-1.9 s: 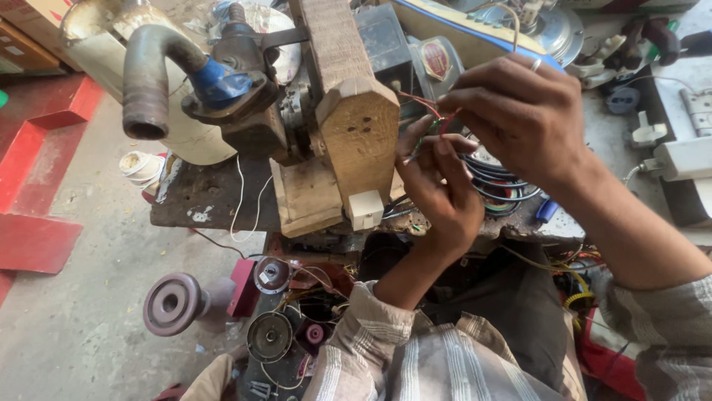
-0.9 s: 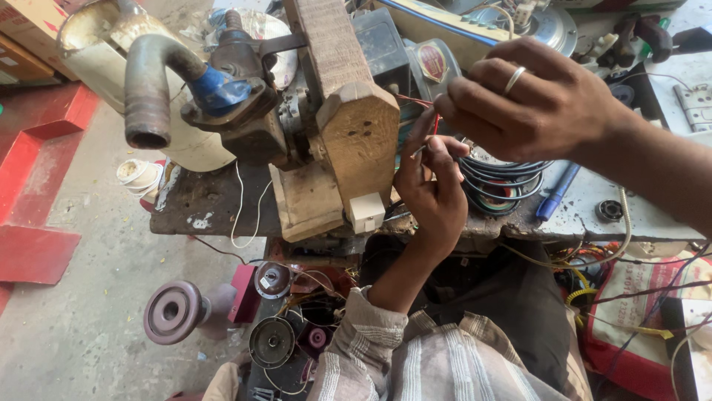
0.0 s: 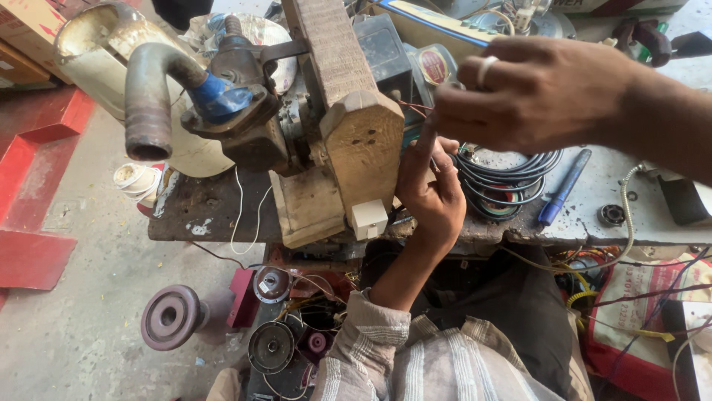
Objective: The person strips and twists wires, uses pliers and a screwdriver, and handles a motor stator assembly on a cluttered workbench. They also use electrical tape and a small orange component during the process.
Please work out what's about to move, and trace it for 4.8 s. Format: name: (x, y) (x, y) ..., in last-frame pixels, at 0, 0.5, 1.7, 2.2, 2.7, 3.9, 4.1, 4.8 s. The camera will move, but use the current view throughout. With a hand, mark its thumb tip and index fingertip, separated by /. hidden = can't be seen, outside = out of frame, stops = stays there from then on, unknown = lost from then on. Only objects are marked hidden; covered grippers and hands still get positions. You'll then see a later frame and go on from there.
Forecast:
black power cord with red and black leads: (434, 150) (432, 135) (432, 140) (436, 154) (432, 140) stops
thin green wire: hidden hidden hidden hidden (443, 188) (426, 173) stops
left hand: (445, 145)/(433, 113) (433, 141)/(432, 111) (447, 162)/(408, 133) (424, 278)/(407, 256) (429, 284)/(419, 264) (445, 199)/(454, 162) (455, 209)/(462, 187) (329, 232)/(321, 222)
right hand: (457, 106)/(438, 108) (452, 111)/(442, 101) (449, 111)/(442, 105) (443, 196)/(427, 161) (491, 204)/(495, 194) (527, 264)/(531, 243) (507, 285)/(506, 261) (485, 306)/(479, 280)

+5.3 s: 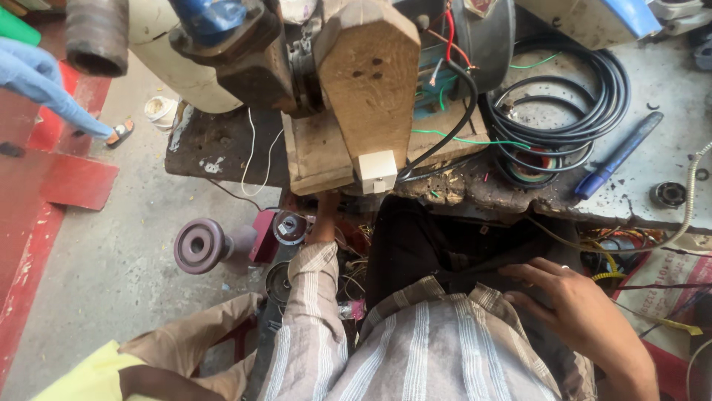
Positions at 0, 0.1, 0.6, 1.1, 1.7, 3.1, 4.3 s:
blue-handled pliers: hidden hidden hidden hidden (394, 262) (485, 238) (472, 255)
left hand: (344, 169)/(334, 163) (343, 166)/(334, 161) (333, 167)/(327, 163) (282, 148)/(290, 143) (374, 243)/(381, 241) (127, 262)/(110, 251) (390, 248)/(371, 246)
right hand: (506, 296)/(504, 266) (508, 295)/(505, 264) (505, 303)/(502, 271) (494, 296)/(489, 263) (432, 273)/(425, 254) (494, 261)/(488, 263) (485, 285)/(486, 281)

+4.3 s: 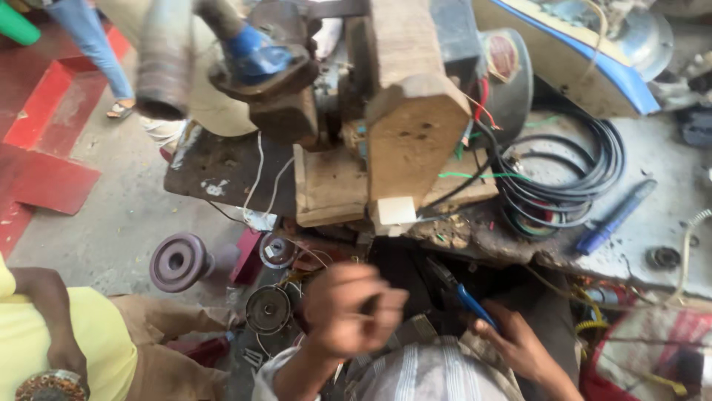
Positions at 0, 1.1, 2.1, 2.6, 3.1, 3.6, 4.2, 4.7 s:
blue-handled pliers: (461, 294) (559, 284) (540, 283) (546, 269) (535, 278) (534, 277) (537, 272) (543, 262)
thin green wire: (478, 175) (464, 202) (469, 213) (463, 214) (456, 209) (450, 217) (458, 211) (449, 212)
left hand: (391, 293)/(372, 290) (535, 226)/(529, 217) (525, 253)/(523, 240) (511, 256)/(516, 241) (494, 257)/(493, 258) (487, 255)/(492, 251) (513, 239)/(508, 231) (487, 245)/(501, 229)
right hand: (474, 325)/(474, 321) (558, 337)/(538, 311) (514, 317)/(516, 286) (531, 301)/(541, 276) (554, 335)/(516, 299) (538, 327)/(513, 292) (520, 318)/(509, 278) (535, 299)/(555, 270)

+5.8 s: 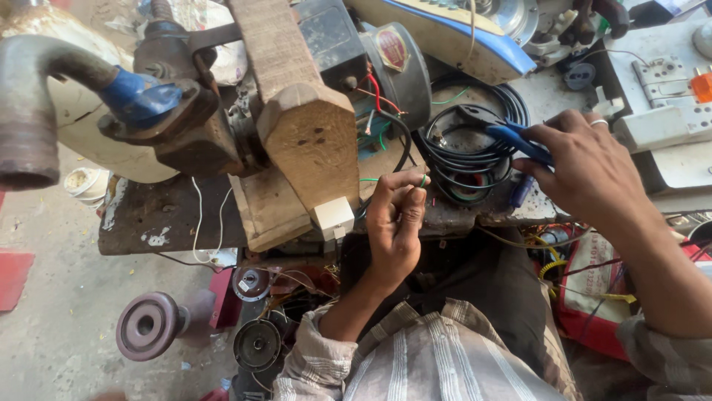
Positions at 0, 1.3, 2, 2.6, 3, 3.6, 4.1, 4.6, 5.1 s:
blue-handled pliers: (504, 131) (589, 149) (589, 149) (589, 149) (589, 149) (589, 149) (589, 149) (589, 149) (510, 132)
black power cord with red and black leads: (406, 136) (423, 134) (420, 113) (415, 113) (418, 114) (418, 117) (419, 111) (417, 113) (409, 132)
thin green wire: (389, 180) (389, 144) (390, 132) (387, 136) (389, 136) (386, 140) (386, 135) (386, 135) (401, 158)
left hand: (421, 190)/(423, 183) (415, 155)/(418, 142) (422, 140)/(421, 125) (426, 149)/(432, 119) (431, 150)/(441, 121) (429, 153)/(442, 130) (433, 151)/(443, 125) (431, 153)/(443, 126) (475, 214)/(475, 192)
right hand: (517, 168)/(533, 137) (446, 160)/(445, 146) (441, 136)/(443, 119) (444, 122)/(448, 116) (468, 119)/(471, 104) (452, 146)/(452, 135) (461, 140)/(458, 141) (453, 146)/(460, 134) (517, 175)/(540, 139)

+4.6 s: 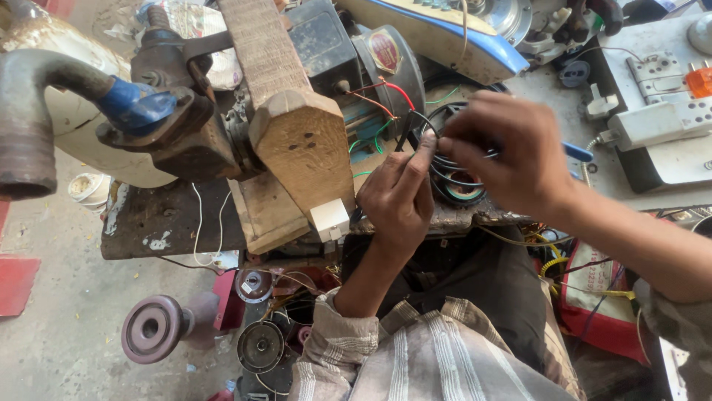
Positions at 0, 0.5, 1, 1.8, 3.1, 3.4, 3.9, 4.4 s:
blue-handled pliers: (574, 151) (501, 136) (537, 151) (558, 258) (556, 255) (557, 256) (562, 257) (552, 261)
coiled black cable: (458, 139) (458, 139) (458, 139) (458, 139) (484, 133) (481, 135) (482, 130) (472, 131)
black power cord with red and black leads: (408, 120) (398, 139) stops
thin green wire: (377, 143) (385, 168) stops
left hand: (423, 159)/(433, 133) (468, 219)/(466, 197) (492, 196)/(473, 148) (477, 196)/(477, 165) (477, 219)/(489, 203) (454, 227)/(471, 214) (527, 203)/(536, 197) (494, 220)/(503, 185)
right hand: (444, 152)/(450, 140) (510, 178)/(532, 141) (563, 194)/(575, 184) (577, 323)/(550, 270) (574, 317)/(546, 272) (573, 315)/(549, 272) (577, 316)/(553, 271) (565, 318)/(543, 275)

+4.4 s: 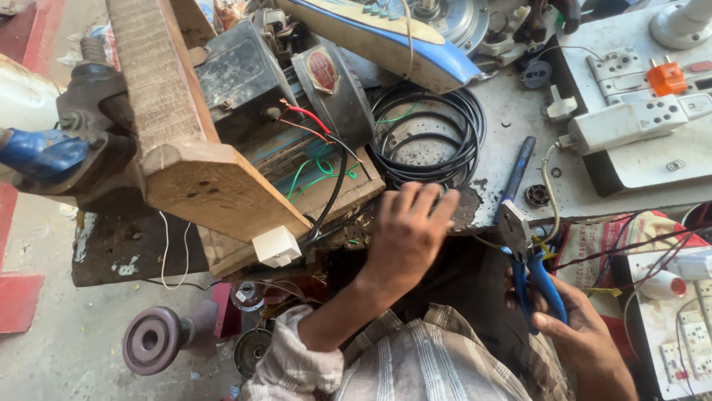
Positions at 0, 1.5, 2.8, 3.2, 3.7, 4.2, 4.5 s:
blue-handled pliers: (525, 261) (505, 270) (435, 299) (389, 281) hidden hidden hidden
green electrical tape roll: hidden (431, 202) (330, 297) (326, 309) (326, 321) (421, 288) (446, 244)
left hand: (452, 224)/(456, 190) (442, 225)/(422, 212) (316, 284)/(338, 281) (311, 287)/(335, 294) (320, 315)/(329, 299) (418, 302)/(413, 263) (435, 256)/(419, 222)
right hand: (537, 319)/(520, 274) (515, 330)/(502, 284) (446, 330)/(458, 316) (394, 307)/(393, 295) (319, 282)/(316, 267) (422, 293)/(423, 267) (455, 269)/(455, 243)

